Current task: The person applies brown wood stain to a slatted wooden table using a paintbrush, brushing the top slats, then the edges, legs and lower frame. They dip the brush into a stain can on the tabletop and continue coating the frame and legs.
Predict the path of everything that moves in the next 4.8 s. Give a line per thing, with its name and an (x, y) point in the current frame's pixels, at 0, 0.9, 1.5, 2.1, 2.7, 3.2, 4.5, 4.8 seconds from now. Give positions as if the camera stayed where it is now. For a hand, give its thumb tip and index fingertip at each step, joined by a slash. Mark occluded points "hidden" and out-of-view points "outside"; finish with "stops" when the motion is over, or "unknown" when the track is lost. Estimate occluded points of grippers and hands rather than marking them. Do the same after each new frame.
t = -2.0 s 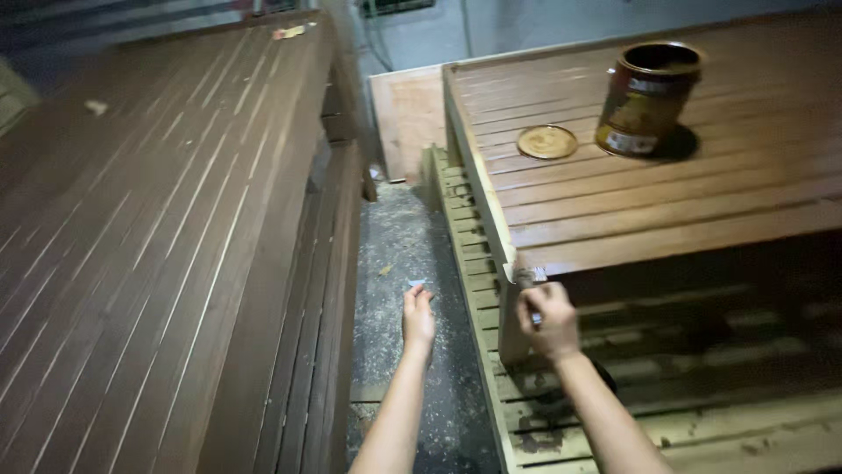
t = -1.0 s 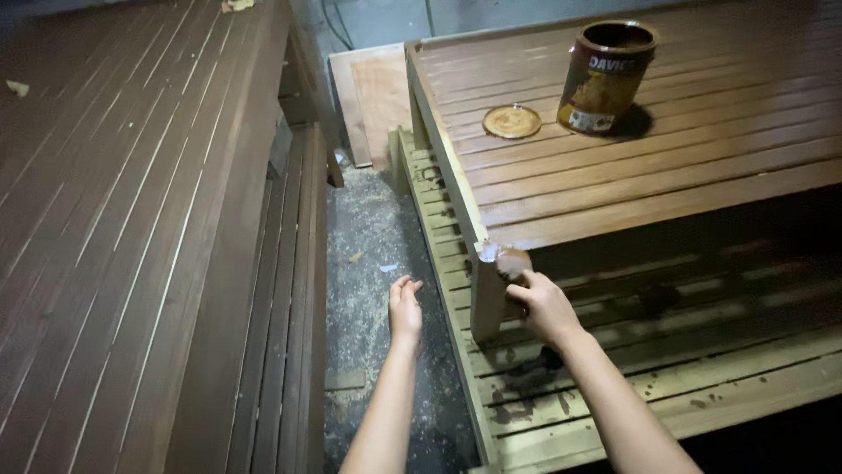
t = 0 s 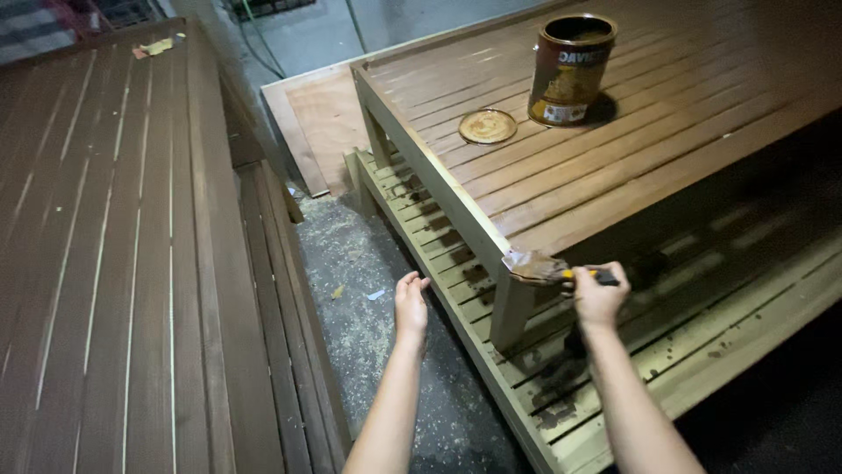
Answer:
paintbrush with yellow and black handle: (554, 271) (551, 266) (587, 269) (560, 322) (556, 311) (548, 299) (576, 301) (539, 306)
left hand: (414, 274)/(417, 266) (425, 272)/(429, 264) (436, 278)/(439, 270) (447, 309)/(446, 298) (444, 319)/(445, 309) (455, 326)/(440, 314) (439, 326)/(432, 319) (428, 327)/(423, 320)
right hand: (576, 256)/(588, 258) (559, 263)/(570, 261) (622, 266)/(621, 270) (572, 323)/(565, 323) (553, 320)/(560, 324) (554, 319)/(558, 325) (584, 316)/(586, 319) (540, 314)/(549, 322)

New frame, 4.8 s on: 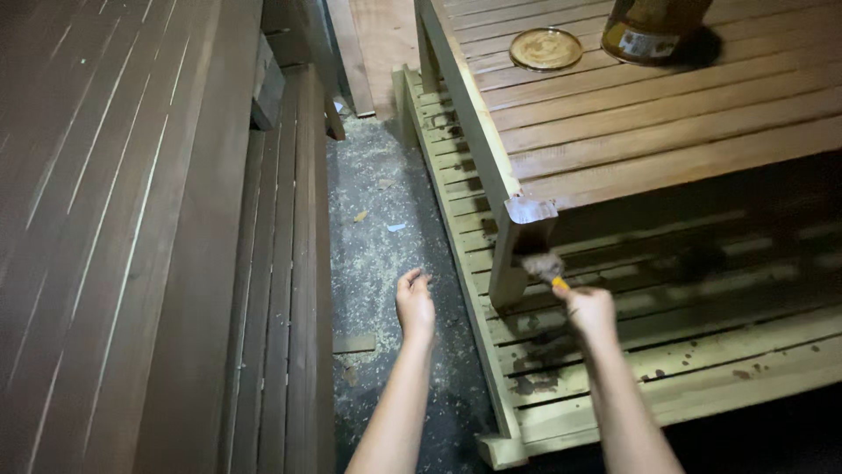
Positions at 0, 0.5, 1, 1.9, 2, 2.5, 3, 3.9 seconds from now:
paintbrush with yellow and black handle: (553, 275) (561, 275) (556, 289) (535, 321) (540, 315) (543, 317) (533, 319) (520, 324)
left hand: (421, 269)/(420, 260) (422, 271)/(421, 262) (422, 273)/(422, 265) (435, 299)/(435, 291) (438, 296)/(438, 288) (442, 307)/(441, 299) (450, 301)/(448, 294) (448, 302)/(448, 295)
right hand: (550, 285)/(560, 296) (570, 289)/(582, 293) (564, 304)/(565, 316) (535, 316)/(541, 325) (546, 317)/(552, 323) (552, 325)/(562, 338) (528, 313)/(526, 320) (518, 316)/(515, 309)

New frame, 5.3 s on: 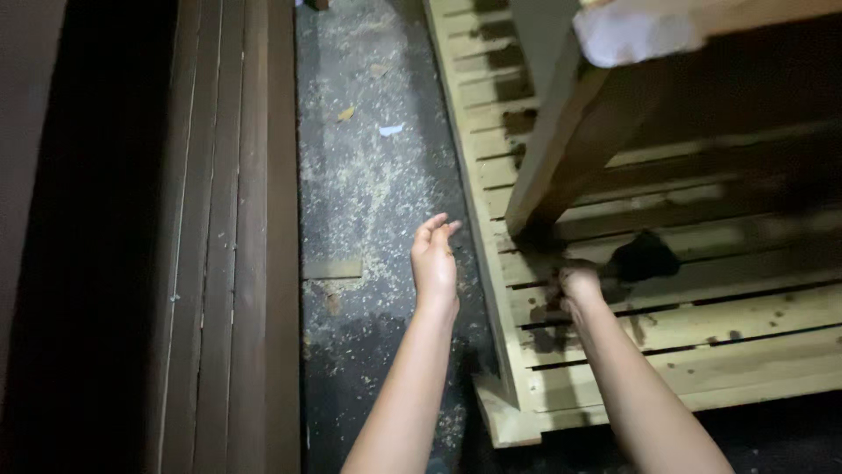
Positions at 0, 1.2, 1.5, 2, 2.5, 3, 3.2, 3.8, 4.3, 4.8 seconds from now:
paintbrush with yellow and black handle: (553, 261) (647, 193) (585, 240) (626, 244) (607, 193) (571, 231) (590, 208) outside (585, 239) (711, 136)
left hand: (444, 229)/(446, 217) (467, 213)/(470, 201) (447, 223)/(451, 211) (450, 218)/(454, 206) (426, 214)/(431, 202) (431, 222)/(436, 210) (427, 220)/(433, 209) (447, 156)/(455, 145) (442, 203)/(451, 191) (452, 185)/(461, 173)
right hand: (551, 251)/(543, 245) (668, 231)/(660, 232) (595, 250)/(595, 254) (639, 271)/(648, 248) (628, 220)/(639, 204) (576, 264)/(582, 234) (595, 238)/(605, 219) outside (581, 258)/(592, 244) (707, 192)/(724, 176)

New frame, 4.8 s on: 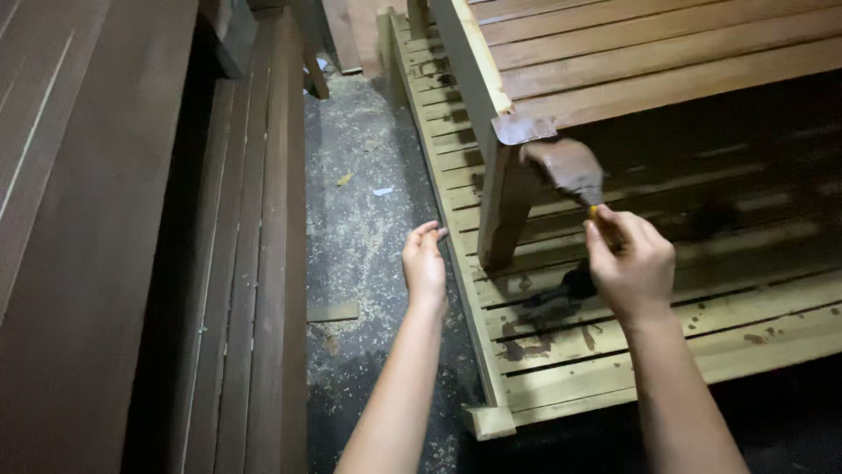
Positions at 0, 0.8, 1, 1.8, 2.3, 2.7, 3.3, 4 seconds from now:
paintbrush with yellow and black handle: (585, 194) (540, 261) (558, 222) (503, 284) (528, 213) (558, 194) (519, 279) (523, 214)
left hand: (430, 233)/(437, 224) (425, 249)/(431, 241) (417, 250)/(423, 241) (401, 280)/(405, 272) (409, 229)/(416, 220) (404, 211)/(412, 202) (414, 268)/(420, 260) (414, 241)/(420, 232)
right hand: (589, 228)/(598, 218) (547, 264)/(553, 261) (559, 255)/(564, 251) (498, 282)/(510, 274) (533, 226)/(544, 220) (562, 224)/(569, 218) (514, 293)/(518, 283) (524, 235)/(534, 228)

